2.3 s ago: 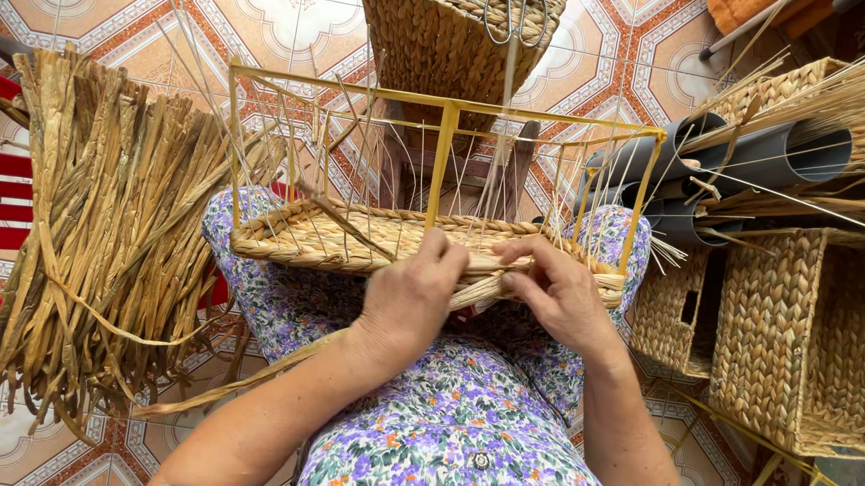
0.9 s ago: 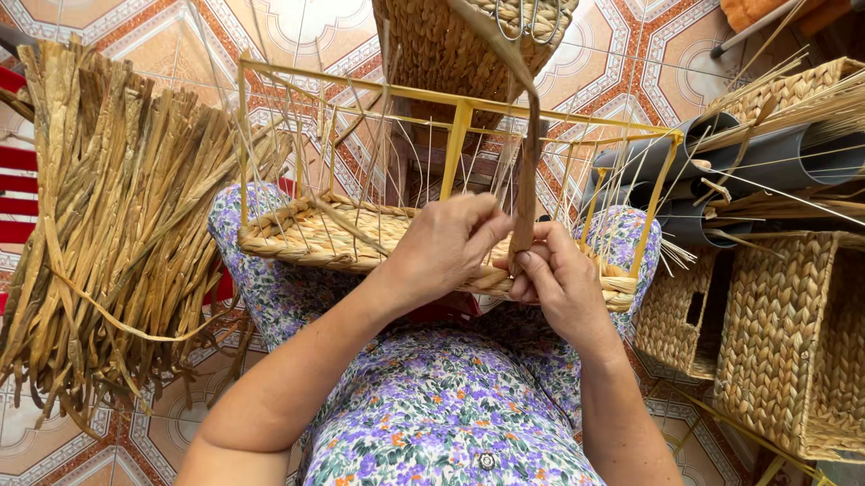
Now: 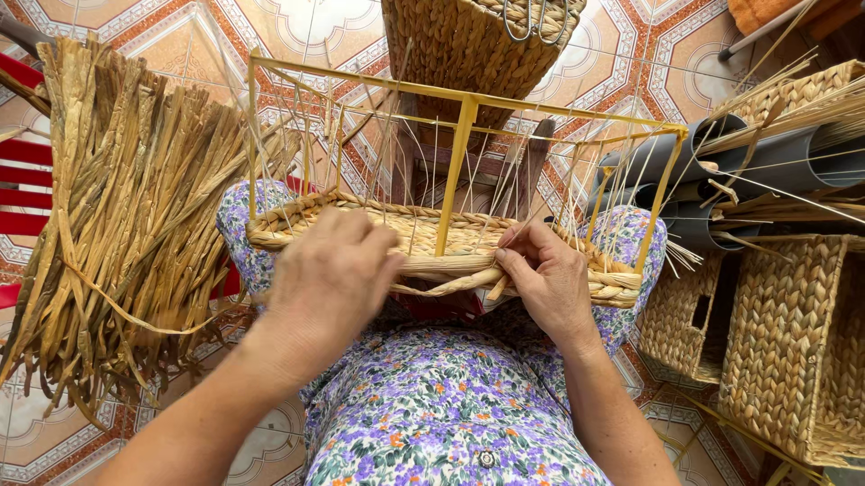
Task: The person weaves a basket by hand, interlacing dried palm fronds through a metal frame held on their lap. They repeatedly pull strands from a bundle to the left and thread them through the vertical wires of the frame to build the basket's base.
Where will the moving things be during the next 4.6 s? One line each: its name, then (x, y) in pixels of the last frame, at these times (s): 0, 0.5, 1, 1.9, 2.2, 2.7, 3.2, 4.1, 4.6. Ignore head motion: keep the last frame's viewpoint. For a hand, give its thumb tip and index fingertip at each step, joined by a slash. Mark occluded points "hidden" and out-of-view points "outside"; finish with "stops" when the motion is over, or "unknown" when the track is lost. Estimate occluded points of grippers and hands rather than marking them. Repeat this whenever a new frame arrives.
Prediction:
dried palm strand with orange tip: (439, 286) (254, 251) (204, 230) (396, 295) (432, 307) (219, 240) (311, 298) (485, 107) (534, 115)
left hand: (401, 265)/(382, 260) (482, 281)/(474, 262) (442, 250)/(416, 233) (467, 289)/(470, 268) (413, 275)/(413, 263) (426, 271)/(419, 259) (439, 260)/(436, 263) (446, 242)/(446, 194) (432, 236)/(435, 211)
right hand: (502, 251)/(506, 248) (520, 243)/(520, 232) (486, 259)/(487, 246) (483, 252)/(479, 246) (484, 253)/(483, 247) (476, 268)/(472, 240) (470, 263)/(468, 256) (473, 244)/(480, 228) (463, 252)/(464, 222)

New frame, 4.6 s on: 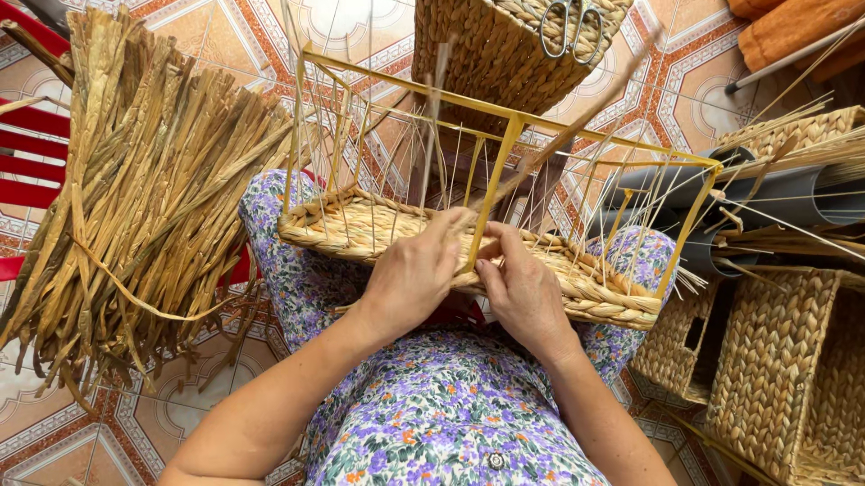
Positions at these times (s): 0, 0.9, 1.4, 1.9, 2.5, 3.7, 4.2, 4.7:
woven basket with yellow metal frame: (484, 227) (489, 222) (510, 230) (506, 228) (511, 231) (500, 229) (498, 224) (473, 226)
dried palm strand with orange tip: (568, 132) (236, 210) (267, 245) (261, 236) (237, 264) (237, 264) (237, 264) (265, 267)
dried palm strand: hidden hidden hidden hidden hidden (256, 156) (39, 78) (431, 303)
left hand: (454, 242)/(458, 217) (269, 224)/(299, 207) (272, 278)/(277, 271) (450, 284)/(457, 277) (472, 253)/(466, 248) (260, 166)/(246, 156) (42, 95)/(60, 93) (376, 308)/(382, 279)
right hand: (483, 260)/(486, 231) (672, 258)/(678, 235) (700, 263)/(708, 237) (534, 290)/(532, 259) (504, 268)/(501, 255) (535, 275)/(528, 262) (541, 283)/(533, 267) (521, 328)/(523, 309)

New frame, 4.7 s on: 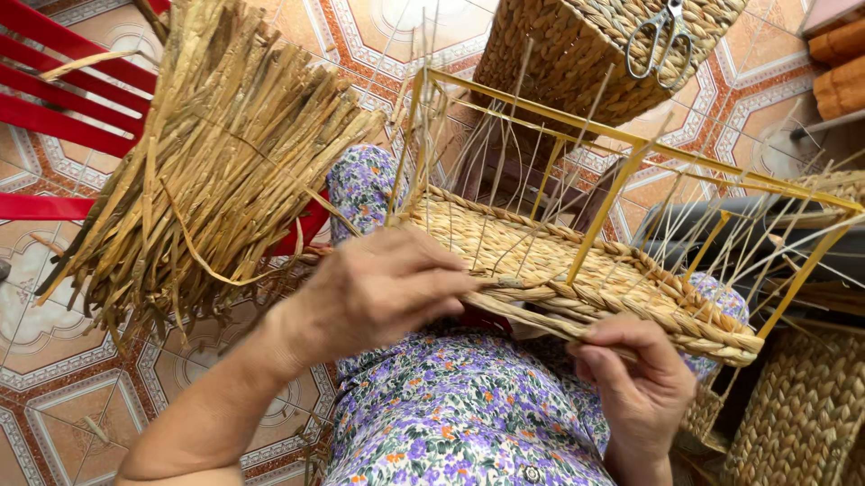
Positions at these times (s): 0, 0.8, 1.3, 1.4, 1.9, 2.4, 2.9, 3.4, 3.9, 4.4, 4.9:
dried palm strand with orange tip: (378, 254) (386, 259) (381, 267) hidden hidden hidden (490, 225) (368, 264) (337, 263) (316, 257) (329, 351)
dried palm strand: (507, 311) (376, 285) (383, 279) (383, 286) (379, 285) (425, 133) (358, 332) (359, 329) (353, 254) (423, 236) (381, 179)
left hand: (465, 309)/(477, 281) (528, 286)/(532, 272) (536, 287)/(529, 276) (536, 290)/(529, 277) (516, 304)/(529, 275) (527, 286)/(518, 275) (537, 283)/(554, 266) (493, 315)/(503, 269) (499, 279)/(488, 260) (513, 230)/(501, 240) (458, 311)/(477, 285)
right hand: (586, 348)/(591, 329) (564, 301)/(570, 295) (555, 310)/(564, 304) (561, 283)/(562, 273) (591, 262)/(583, 267) (534, 271)/(536, 258) (532, 266)/(522, 255) (522, 262)/(523, 253) (498, 269)/(503, 252) (526, 259)/(527, 250) (499, 266)/(494, 252)

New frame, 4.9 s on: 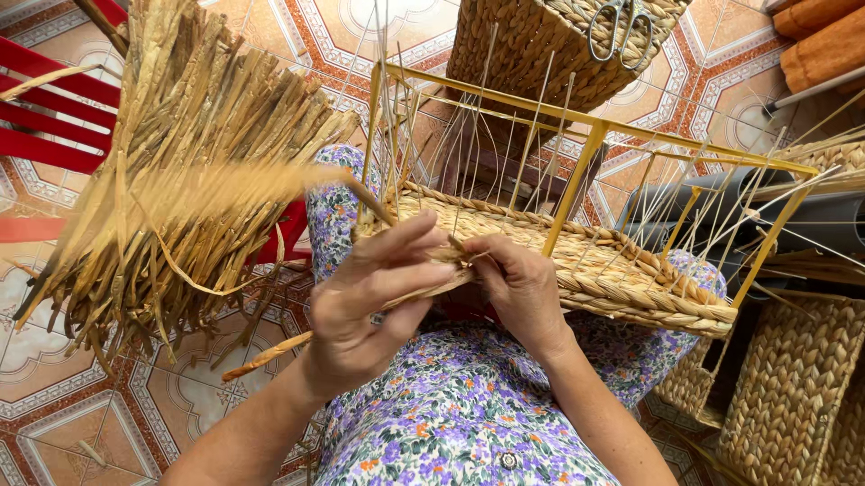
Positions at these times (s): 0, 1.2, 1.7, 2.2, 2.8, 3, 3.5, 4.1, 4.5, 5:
dried palm strand with orange tip: (277, 351) (390, 196) (370, 172) (288, 277) (292, 221) (318, 208) (246, 277) (260, 186) hidden hidden
dried palm strand: (338, 178) (271, 266) (305, 294) (301, 289) (311, 213) (393, 146) (280, 254) (404, 177) (477, 131) (242, 252)
left hand: (425, 305)/(441, 277) (453, 262)/(434, 254) (462, 265)/(466, 243) (429, 269)/(438, 251) (431, 244)/(426, 233) (450, 197)/(447, 201) (393, 256)/(387, 239) (404, 245)/(389, 232) (434, 224)/(435, 215) (389, 261)/(382, 218)
right hand: (475, 259)/(468, 245) (467, 253)/(470, 242) (464, 249)/(461, 240) (473, 242)/(472, 233) (456, 240)/(455, 229) (464, 237)/(462, 228) (439, 251)/(433, 240) (418, 256)/(420, 235) (447, 242)/(446, 235) (422, 257)/(418, 243)

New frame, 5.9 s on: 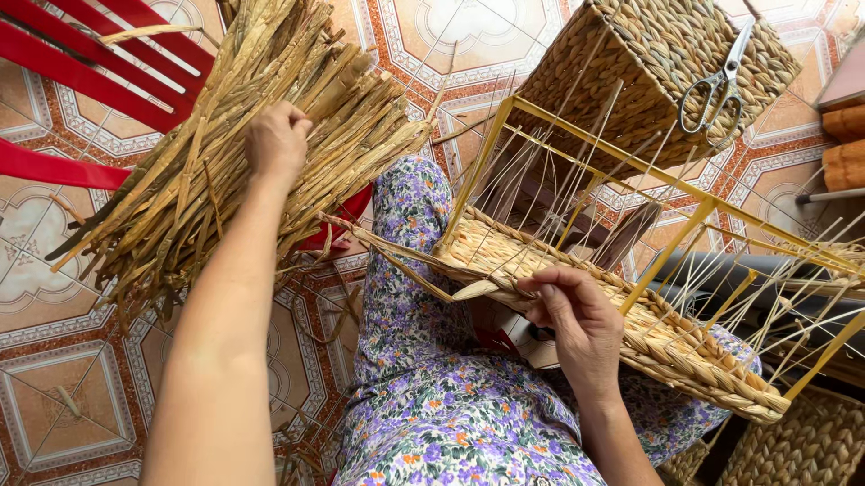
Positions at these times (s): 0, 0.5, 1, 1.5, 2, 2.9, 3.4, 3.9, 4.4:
woven basket with yellow metal frame: (629, 277) (629, 280) (634, 272) (633, 275) (635, 275) (647, 269) (643, 281) (635, 278) (635, 278)
dried palm strand: (297, 124) (357, 171) (531, 309) (365, 263) (387, 239) (485, 202) (539, 181) (442, 153) hidden
right hand: (549, 288)/(540, 275) (558, 294)/(559, 262) (526, 305)/(529, 278) (515, 280)/(520, 276) (503, 313)/(512, 304) (502, 272)/(505, 255) (496, 253)/(499, 243) (472, 259)/(471, 245) (488, 249)/(486, 242)

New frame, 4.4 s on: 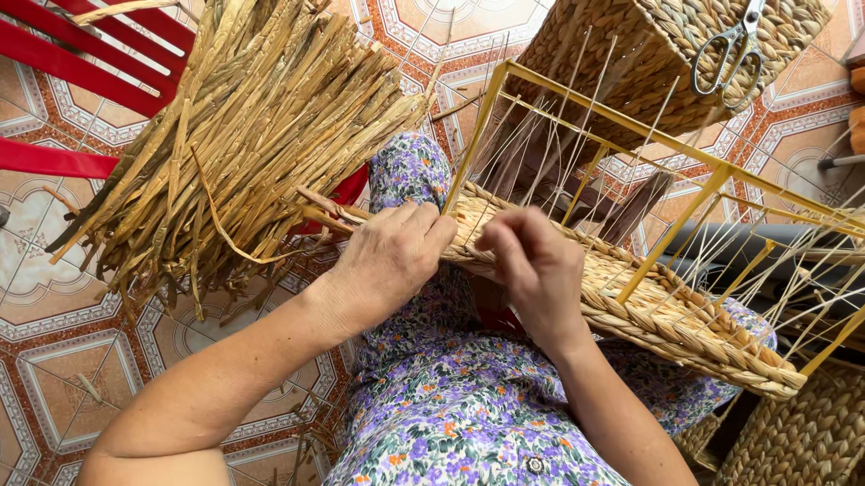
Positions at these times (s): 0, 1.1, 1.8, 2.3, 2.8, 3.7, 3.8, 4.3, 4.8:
dried palm strand: hidden (398, 251) (394, 256) (394, 256) (370, 227) hidden hidden hidden (455, 353)
left hand: (434, 244)/(437, 237) (442, 207)/(468, 199) (405, 207)/(412, 197) (272, 180)/(270, 166) (424, 249)/(421, 237) (436, 220)/(448, 216) (439, 223)/(450, 223) (422, 217)/(429, 205) (451, 218)/(463, 210)
right hand: (483, 231)/(481, 224) (452, 219)/(453, 217) (496, 247)/(480, 231) (466, 214)/(453, 187) (403, 204)/(421, 198) (464, 206)/(463, 175) (460, 207)/(463, 179) (496, 290)/(491, 281) (479, 291)/(471, 268)

